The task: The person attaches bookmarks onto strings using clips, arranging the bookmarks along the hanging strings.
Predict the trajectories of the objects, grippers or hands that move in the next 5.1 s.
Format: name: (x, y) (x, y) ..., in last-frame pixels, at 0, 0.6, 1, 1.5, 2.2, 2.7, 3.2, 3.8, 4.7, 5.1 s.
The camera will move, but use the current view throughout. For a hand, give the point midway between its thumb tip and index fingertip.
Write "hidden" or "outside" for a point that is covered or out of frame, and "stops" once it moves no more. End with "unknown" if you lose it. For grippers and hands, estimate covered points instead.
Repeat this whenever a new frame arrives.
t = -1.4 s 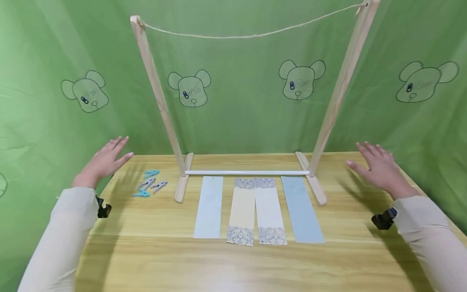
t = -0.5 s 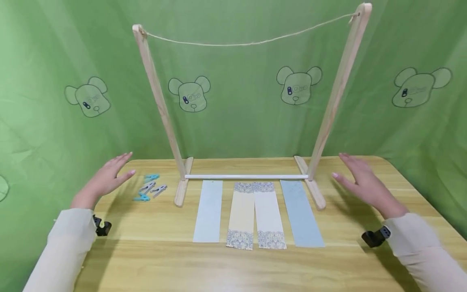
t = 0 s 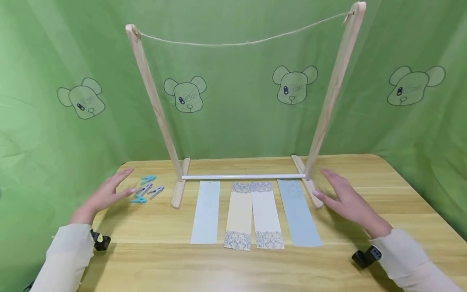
blue-gray bookmark: (298, 213) (298, 213) (298, 213) (296, 211) (293, 212) (293, 212) (295, 211) (295, 212) (292, 162) (293, 144)
turquoise clothespin: (139, 200) (139, 200) (139, 200) (139, 200) (139, 199) (136, 201) (137, 192) (140, 180) (182, 148) (199, 129)
left hand: (148, 178) (152, 190) (151, 192) (150, 195) (149, 195) (146, 196) (145, 189) (148, 173) (194, 141) (210, 122)
right hand: (328, 180) (312, 199) (311, 205) (307, 213) (308, 210) (308, 209) (316, 205) (318, 206) (319, 164) (320, 149)

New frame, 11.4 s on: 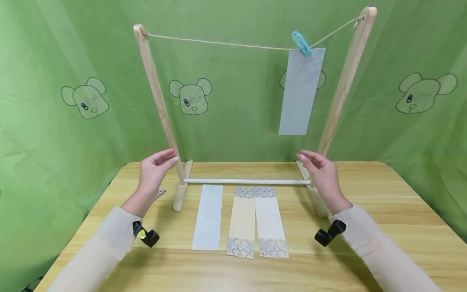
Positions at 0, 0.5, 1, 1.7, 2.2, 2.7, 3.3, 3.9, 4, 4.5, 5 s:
ivory bookmark with patterned ends: (271, 221) (271, 221) (271, 221) (270, 220) (269, 219) (268, 217) (273, 223) (271, 205) (268, 201) (256, 178) (255, 150)
gray clothespin: hidden (146, 192) (146, 192) (146, 192) (146, 192) (146, 192) (144, 192) (149, 172) (153, 168) (175, 152) (198, 135)
left hand: (189, 154) (166, 172) (155, 187) (155, 193) (158, 195) (158, 195) (152, 191) (156, 169) (158, 166) (179, 151) (202, 134)
right hand: (310, 153) (300, 185) (292, 209) (286, 220) (285, 221) (286, 219) (293, 218) (291, 204) (289, 201) (280, 183) (277, 160)

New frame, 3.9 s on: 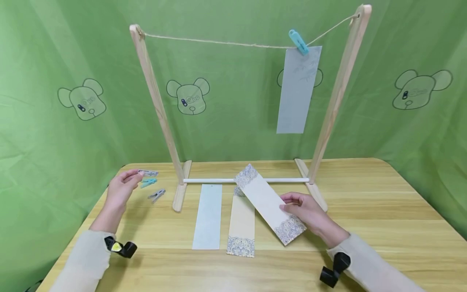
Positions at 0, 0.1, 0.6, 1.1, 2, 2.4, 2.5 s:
ivory bookmark with patterned ends: (270, 204) (267, 200) (255, 177) (253, 149) (258, 117) (260, 108) (260, 108)
gray clothespin: (148, 173) (151, 169) (173, 152) (197, 134) (222, 79) (233, 49) (235, 47)
left hand: (154, 170) (157, 166) (178, 151) (201, 133) (225, 78) (235, 46) (237, 43)
right hand: (290, 202) (289, 199) (279, 182) (276, 159) (279, 132) (282, 123) (281, 123)

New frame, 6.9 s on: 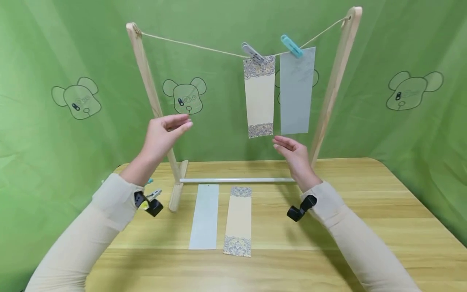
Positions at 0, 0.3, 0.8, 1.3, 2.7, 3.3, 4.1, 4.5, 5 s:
pale yellow bookmark with patterned ends: (239, 221) (239, 221) (239, 221) (239, 221) (239, 219) (237, 214) (240, 214) (241, 212) (233, 180)
left hand: (203, 120) (186, 134) (167, 159) (159, 177) (159, 192) (160, 194) (159, 199) (161, 199) (158, 191)
right hand: (285, 141) (282, 154) (277, 177) (270, 197) (255, 214) (259, 214) (263, 210) (263, 207) (260, 182)

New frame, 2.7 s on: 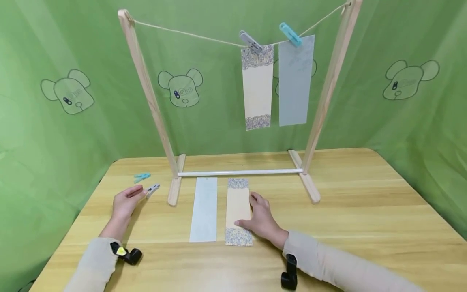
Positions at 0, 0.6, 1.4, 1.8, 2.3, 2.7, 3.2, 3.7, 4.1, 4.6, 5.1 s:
pale yellow bookmark with patterned ends: (239, 212) (237, 207) (239, 207) (240, 205) (231, 173) (226, 148) (224, 130) (223, 112) (223, 100) (226, 94) (226, 91)
gray clothespin: (152, 190) (151, 190) (151, 190) (149, 190) (147, 186) (146, 173) (154, 148) (164, 111) (178, 76) (198, 35) (212, 28)
left hand: (157, 187) (158, 189) (158, 194) (159, 194) (156, 186) (154, 170) (159, 143) (169, 108) (183, 75) (201, 31) (215, 19)
right hand: (254, 207) (258, 207) (262, 202) (262, 199) (258, 175) (254, 156) (251, 140) (250, 125) (250, 115) (252, 110) (252, 107)

